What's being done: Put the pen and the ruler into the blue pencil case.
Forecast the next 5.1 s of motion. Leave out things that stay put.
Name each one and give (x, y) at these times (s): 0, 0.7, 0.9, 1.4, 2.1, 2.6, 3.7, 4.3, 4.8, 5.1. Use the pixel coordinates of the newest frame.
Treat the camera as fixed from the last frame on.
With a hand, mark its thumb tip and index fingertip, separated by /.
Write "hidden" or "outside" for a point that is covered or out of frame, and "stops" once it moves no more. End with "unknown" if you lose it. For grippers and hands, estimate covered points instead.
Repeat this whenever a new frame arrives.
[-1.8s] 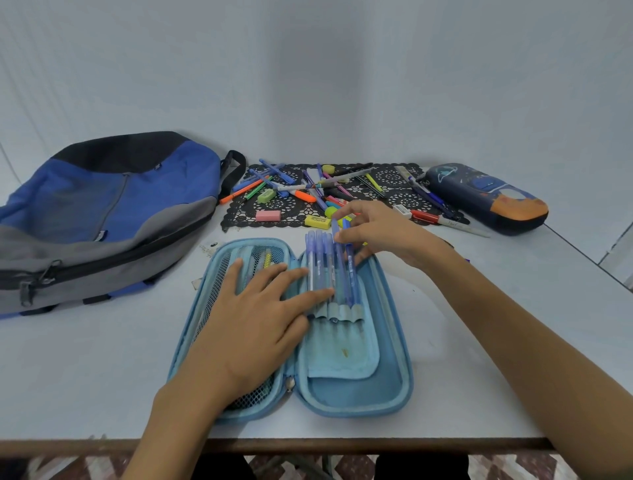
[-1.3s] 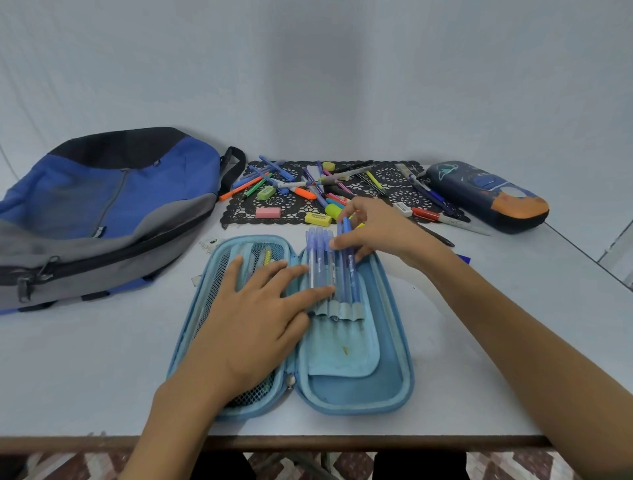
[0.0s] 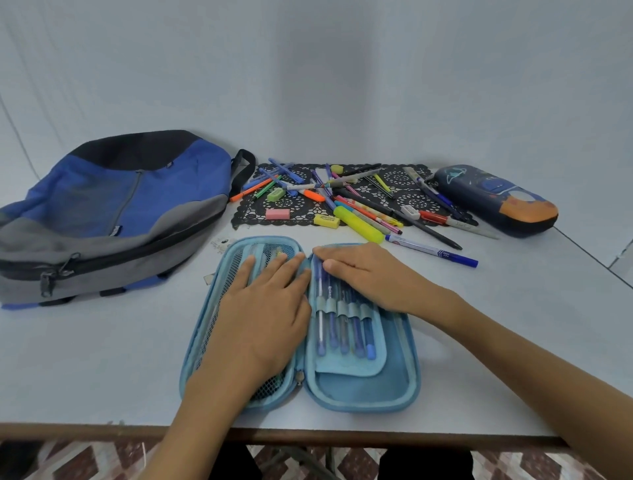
blue ballpoint pen: (365, 313) (370, 318) (370, 317) (350, 297) stops
bunch of translucent blue pens: (336, 308) (339, 311) (339, 312) (312, 336) stops
red and white ruler: (323, 178) (323, 178) (323, 178) (323, 178) (323, 178) (323, 178) (326, 188) (325, 193) (333, 207) (335, 187)
left hand: (307, 292)/(318, 250) (308, 291)/(318, 251) (310, 289)/(317, 254) (307, 283)/(317, 254) (311, 250)/(314, 224) (306, 244)/(307, 215) (304, 246)/(310, 221) stops
right hand: (325, 259)/(313, 247) (323, 243)/(334, 264) (322, 241)/(347, 267) (342, 225)/(334, 249) (307, 245)/(321, 268) (361, 190)/(348, 187) (325, 196)/(338, 196) (325, 207)/(339, 187) (327, 188)/(335, 184) (329, 178)/(327, 179)

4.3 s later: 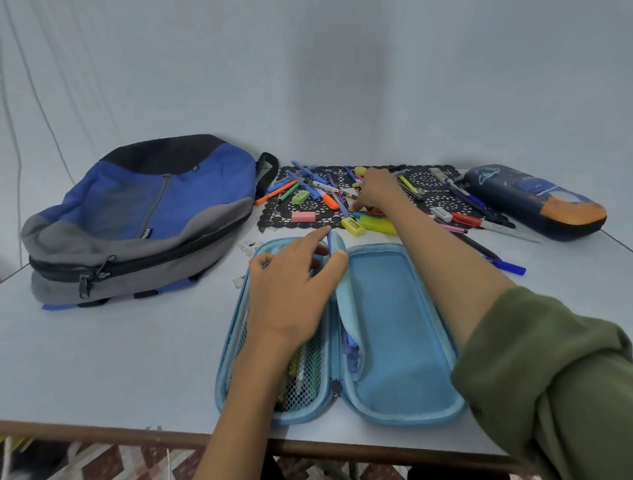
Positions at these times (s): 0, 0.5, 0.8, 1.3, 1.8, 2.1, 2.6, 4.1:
red and white ruler: (352, 195) (360, 210) (364, 189) (375, 210) (372, 335) (372, 334) (367, 331) (373, 387)
left hand: (340, 248)/(342, 222) (340, 248)/(342, 224) (341, 248)/(343, 224) (340, 249)/(341, 223) (342, 248)/(342, 223) (341, 248)/(341, 221) (350, 248)/(347, 219) (250, 295)/(253, 251)
right hand: (350, 209)/(365, 189) (353, 190)/(361, 185) (356, 180)/(354, 180) (381, 222)/(366, 207) (373, 340)/(348, 293) (374, 341)/(354, 298) (371, 336)/(351, 295) (368, 187)/(369, 188)

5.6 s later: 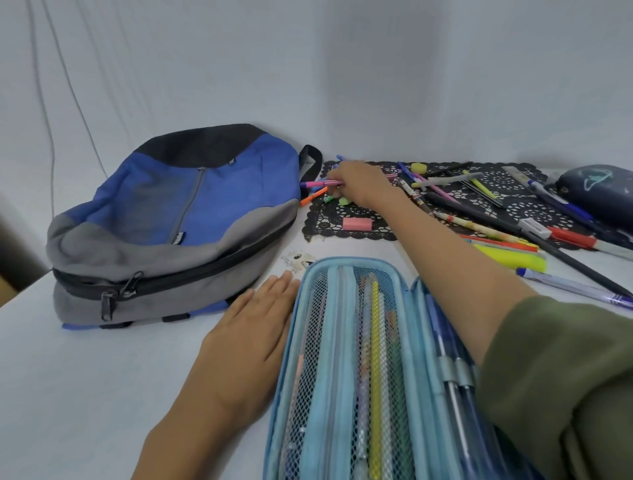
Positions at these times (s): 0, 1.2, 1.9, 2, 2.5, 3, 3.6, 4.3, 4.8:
bunch of colored markers: (326, 185) (366, 117) (427, 163) (421, 165) (445, 156) (473, 171) (501, 164) (503, 165) (524, 147)
left hand: (296, 325)/(299, 266) (282, 337)/(300, 267) (285, 328)/(299, 268) (285, 328)/(299, 269) (291, 329)/(298, 284) (292, 326)/(301, 282) (292, 323)/(299, 282) (293, 323)/(300, 274) (294, 320)/(307, 273)
right hand: (336, 187)/(333, 188) (368, 126)/(373, 117) (436, 178)/(440, 170) (430, 180)/(436, 168) (428, 165)/(437, 157) (469, 193)/(480, 185) (497, 179)/(507, 173) (492, 185)/(506, 183) (489, 135)/(500, 152)

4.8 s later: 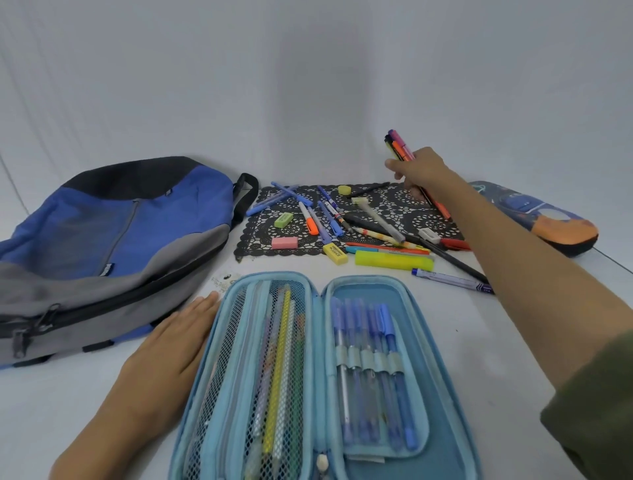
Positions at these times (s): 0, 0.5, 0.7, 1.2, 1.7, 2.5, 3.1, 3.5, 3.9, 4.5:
bunch of colored markers: (412, 170) (411, 164) (385, 177) (371, 239) (386, 247) (437, 235) (411, 288) (376, 372) (378, 390) (378, 390)
left hand: (215, 334)/(230, 290) (187, 293)/(201, 258) (270, 276)/(292, 252) (351, 280)/(372, 265) (371, 301)/(358, 292) (389, 302)/(376, 298) (339, 262)/(342, 277) (334, 256)/(356, 260) stops
right hand: (386, 162)/(398, 175) (378, 124)/(396, 151) (356, 122)/(375, 159) (314, 228)/(348, 272) (332, 244)/(358, 283) (387, 210)/(404, 244) (371, 261)/(364, 278) (385, 336)/(348, 339) (400, 365)/(360, 304) (356, 379)/(344, 295)

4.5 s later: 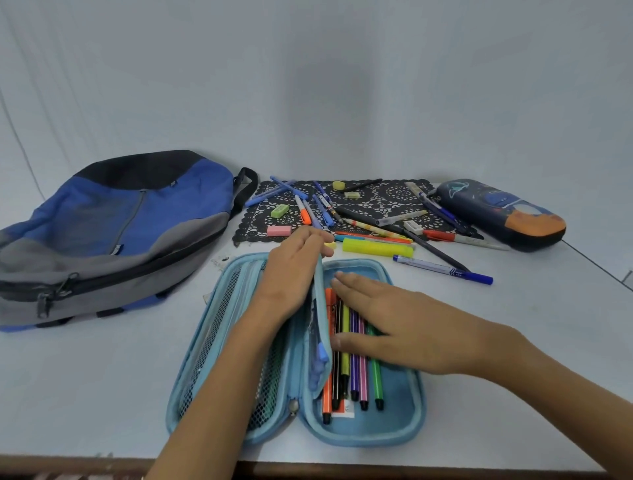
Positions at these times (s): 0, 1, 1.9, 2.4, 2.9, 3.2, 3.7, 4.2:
yellow highlighter: (378, 248) (378, 248) (373, 247) (373, 237) (377, 309) (384, 351) (389, 365) (388, 366)
left hand: (317, 238)/(336, 242) (319, 242)/(336, 244) (320, 242)/(336, 246) (320, 240)/(339, 243) (326, 240)/(342, 246) (325, 241)/(343, 246) (326, 243)/(344, 245) (312, 242)/(305, 210)
right hand: (331, 338)/(326, 272) (362, 285)/(329, 285) (367, 239)/(358, 237) (351, 228)/(360, 213) (346, 270)/(359, 260) (352, 275)/(373, 295) (355, 283)/(376, 307) (314, 240)/(312, 231)

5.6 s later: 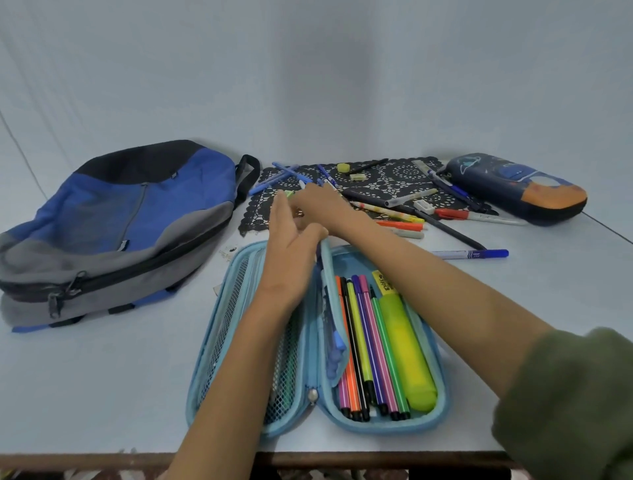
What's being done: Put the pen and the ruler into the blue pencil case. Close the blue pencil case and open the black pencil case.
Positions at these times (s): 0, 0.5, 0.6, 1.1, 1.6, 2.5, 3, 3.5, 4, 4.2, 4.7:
light blue pencil case: (315, 338) (313, 338) (314, 338) (313, 337) (312, 337) (312, 337) (312, 335) (312, 335) (310, 333) (311, 335) (301, 324)
white pencil sharpener: (423, 207) (423, 207) (423, 207) (423, 207) (424, 203) (367, 257) (372, 261) (377, 264) stops
left hand: (323, 228)/(296, 185) (319, 226)/(291, 185) (319, 227)/(293, 186) (319, 226)/(300, 188) (322, 225)/(311, 186) (323, 225)/(313, 190) (325, 225)/(318, 193) (327, 224)/(324, 194) (366, 260)/(351, 220) (315, 238)/(291, 203) (287, 292)/(240, 205)
right hand: (296, 213)/(296, 218) (343, 256)/(342, 252) (344, 264)/(343, 260) (333, 262)/(339, 259) (419, 201)/(418, 199) (366, 259)/(371, 256) (363, 259)/(371, 257) (361, 258)/(372, 260) (367, 215)/(370, 235) (364, 226)/(370, 244) (370, 233)/(375, 248)

